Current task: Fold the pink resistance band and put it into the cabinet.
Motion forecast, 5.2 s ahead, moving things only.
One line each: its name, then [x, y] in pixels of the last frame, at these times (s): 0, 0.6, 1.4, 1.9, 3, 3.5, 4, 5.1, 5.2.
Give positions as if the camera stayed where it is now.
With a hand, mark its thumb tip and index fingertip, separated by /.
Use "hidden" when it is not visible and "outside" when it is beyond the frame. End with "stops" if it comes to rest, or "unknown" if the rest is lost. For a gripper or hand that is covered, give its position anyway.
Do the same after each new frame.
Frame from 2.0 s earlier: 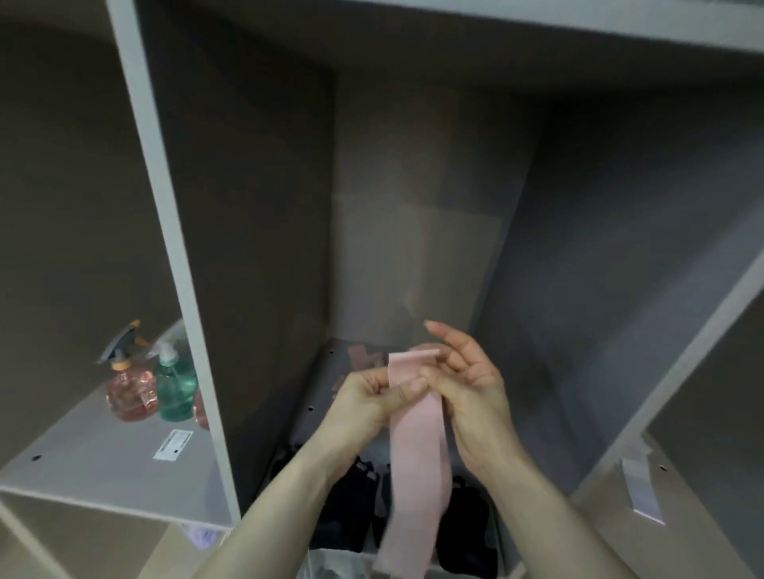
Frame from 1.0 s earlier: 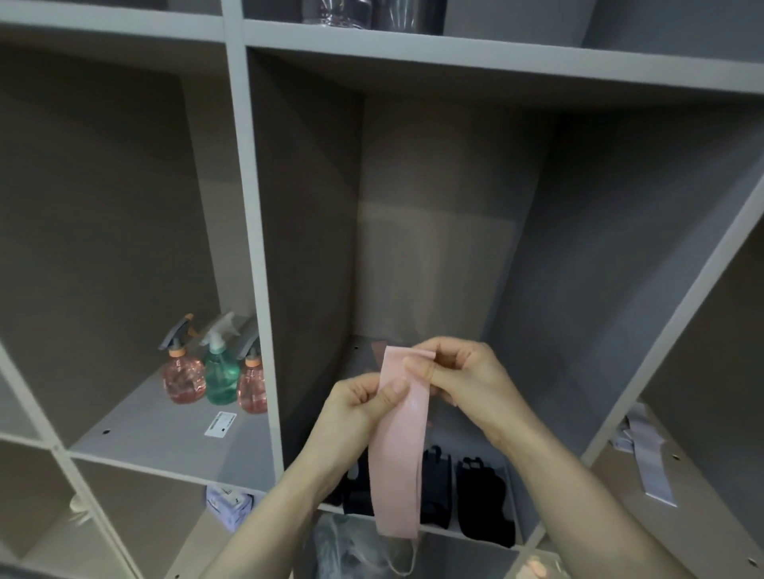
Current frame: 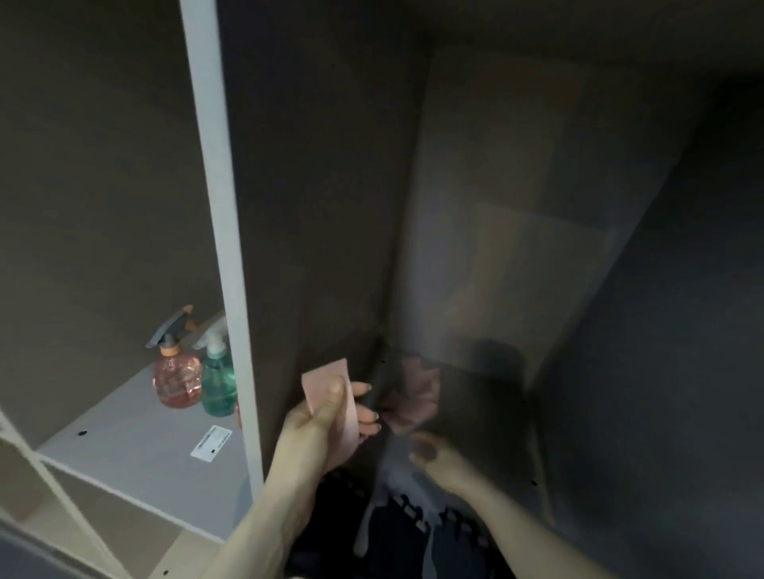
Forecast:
pink resistance band: [335, 418] [347, 412] [408, 442] [418, 465] [432, 471] [463, 491] [415, 449] [364, 392] [363, 394]
pink resistance band: [408, 409] [413, 389] [477, 431] [516, 481] [511, 550] [461, 493] [429, 471] [365, 377] [365, 378]
pink resistance band: [420, 382] [420, 382] hidden hidden hidden hidden hidden [404, 395] [407, 381]
left hand: [340, 378]/[367, 389] [349, 358]/[372, 368] [442, 352]/[445, 371] [483, 366]/[469, 366] [490, 361]/[507, 352] [458, 318]/[507, 340] [455, 365]/[464, 378] [366, 345]/[386, 351] [366, 345]/[386, 353]
right hand: [413, 449]/[404, 435] [409, 396]/[409, 384] [523, 359]/[480, 350] [531, 351]/[464, 396] [490, 358]/[491, 360] [484, 335]/[494, 342] [456, 340]/[458, 343] [407, 413]/[400, 394] [413, 398]/[404, 394]

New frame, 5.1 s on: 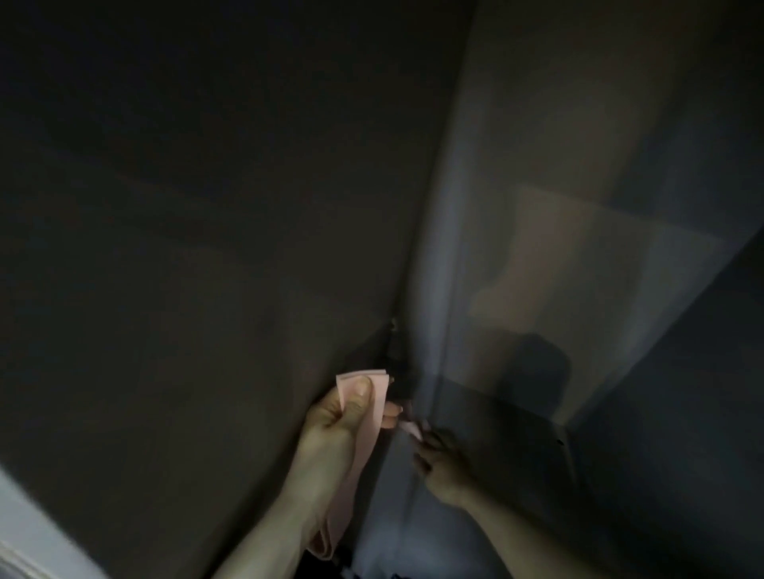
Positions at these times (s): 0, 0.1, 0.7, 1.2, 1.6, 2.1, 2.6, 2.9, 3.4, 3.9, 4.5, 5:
pink resistance band: [358, 454] [358, 458] outside hidden hidden hidden hidden hidden hidden hidden hidden hidden
pink resistance band: [358, 454] [358, 458] outside hidden hidden hidden hidden hidden hidden hidden hidden hidden
pink resistance band: [412, 429] [417, 413] [567, 552] hidden hidden hidden hidden hidden hidden hidden hidden hidden
left hand: [366, 382]/[395, 391] [366, 381]/[394, 395] [430, 435]/[435, 452] [613, 519]/[564, 464] outside outside unknown
right hand: [415, 453]/[407, 425] [423, 437]/[413, 429] [599, 524]/[528, 404] outside outside outside unknown

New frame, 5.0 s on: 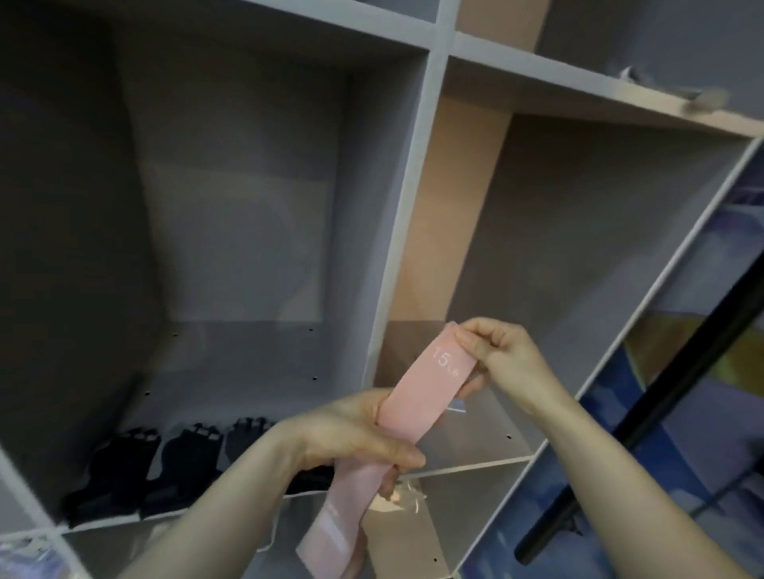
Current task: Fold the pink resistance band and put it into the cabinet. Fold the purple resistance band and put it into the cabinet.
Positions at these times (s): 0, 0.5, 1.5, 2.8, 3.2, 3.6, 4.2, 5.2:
pink resistance band: [384, 439] [511, 437] [474, 432] [445, 447] stops
pink resistance band: [384, 439] [511, 437] [474, 432] [445, 447] stops
pink resistance band: [384, 439] [511, 437] [474, 432] [445, 447] stops
purple resistance band: [452, 378] [452, 378] [452, 378] [452, 378] [456, 352] [463, 338] [399, 356] [389, 348]
purple resistance band: hidden [359, 366] [359, 366] [359, 366] [359, 366] [359, 366] [359, 366] [384, 342]
left hand: [419, 460]/[437, 423] [501, 443]/[504, 435] [399, 421]/[394, 425] [411, 376]/[416, 369] [406, 365]/[414, 358] [461, 314]/[455, 307] [407, 328]/[417, 332] [388, 320]/[401, 318]
right hand: [454, 334]/[446, 345] [548, 372]/[544, 369] [517, 416]/[522, 416] [459, 435]/[454, 420] [471, 344]/[467, 341] [473, 301]/[467, 292] [444, 346]/[437, 337] [413, 334]/[406, 325]

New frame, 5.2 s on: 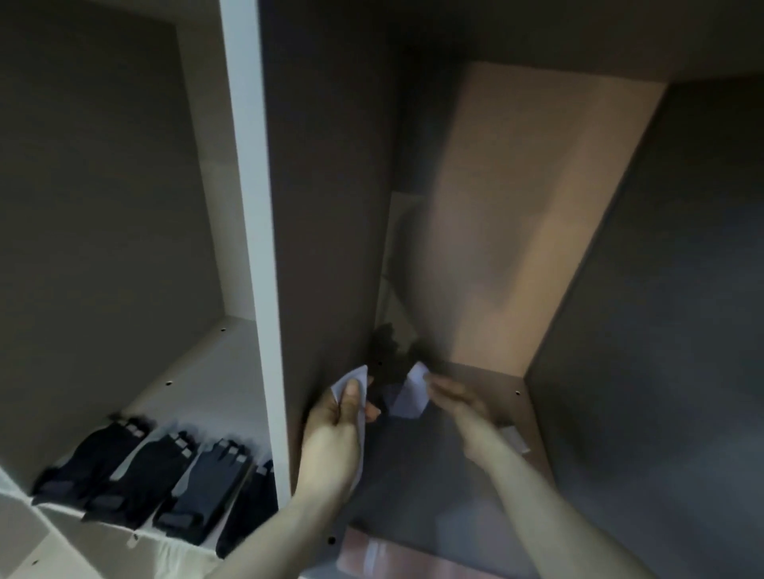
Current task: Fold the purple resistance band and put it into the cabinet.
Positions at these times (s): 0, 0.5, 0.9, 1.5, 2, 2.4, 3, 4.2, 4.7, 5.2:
purple resistance band: [356, 418] [409, 451] [403, 461] [412, 460] [448, 509] [431, 477] [393, 394] [416, 445] outside outside
purple resistance band: [408, 393] [486, 474] [492, 458] [505, 470] [455, 515] [436, 476] [393, 395] [416, 444] outside [20, 553]
purple resistance band: [513, 439] [513, 439] [513, 439] [513, 439] [513, 439] [513, 439] [491, 439] [484, 463] outside hidden
left hand: [352, 379]/[374, 379] [468, 386]/[462, 395] [489, 375]/[485, 372] [442, 338]/[467, 371] [447, 343]/[522, 378] [492, 396]/[509, 430] [395, 336]/[414, 353] [448, 353]/[461, 371] [263, 447]/[302, 455] outside
right hand: [430, 397]/[426, 381] [507, 367]/[512, 348] [538, 371]/[547, 353] [517, 412]/[508, 409] [455, 384]/[472, 385] [454, 380]/[462, 375] [462, 454]/[451, 429] [473, 341]/[473, 332] outside/[336, 404] [75, 422]/[16, 429]

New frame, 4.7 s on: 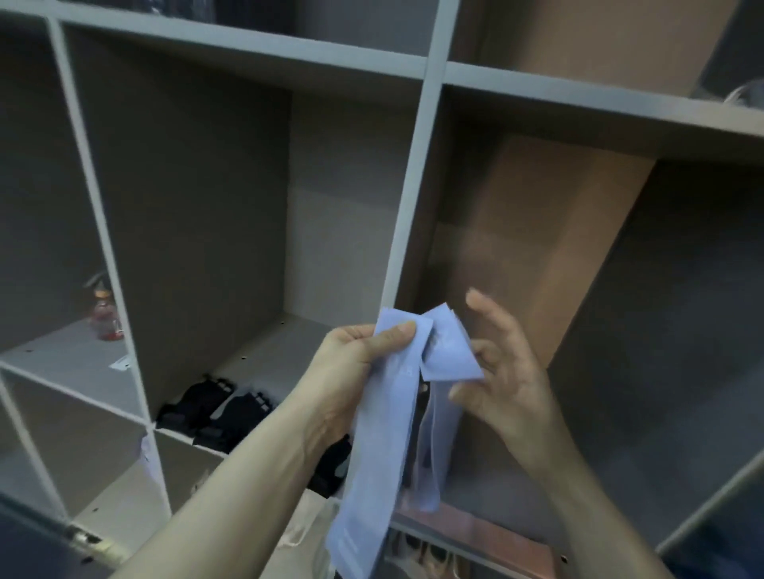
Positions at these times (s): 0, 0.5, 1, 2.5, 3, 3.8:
purple resistance band: [380, 442] [254, 390] [238, 431] [453, 402] [491, 418] [468, 489]
purple resistance band: [380, 442] [254, 390] [238, 431] [453, 402] [491, 418] [468, 489]
purple resistance band: [444, 394] [332, 387] [253, 419] [454, 405] [492, 418] [468, 489]
left hand: [413, 333]/[419, 351] [280, 290]/[284, 328] [251, 280]/[311, 305] [437, 492]/[449, 478] [418, 392]/[409, 396] [413, 449]/[403, 452]
right hand: [443, 382]/[458, 306] [377, 292]/[366, 288] [286, 305]/[289, 309] [521, 263]/[522, 279] [603, 425]/[597, 431] [543, 507]/[547, 509]

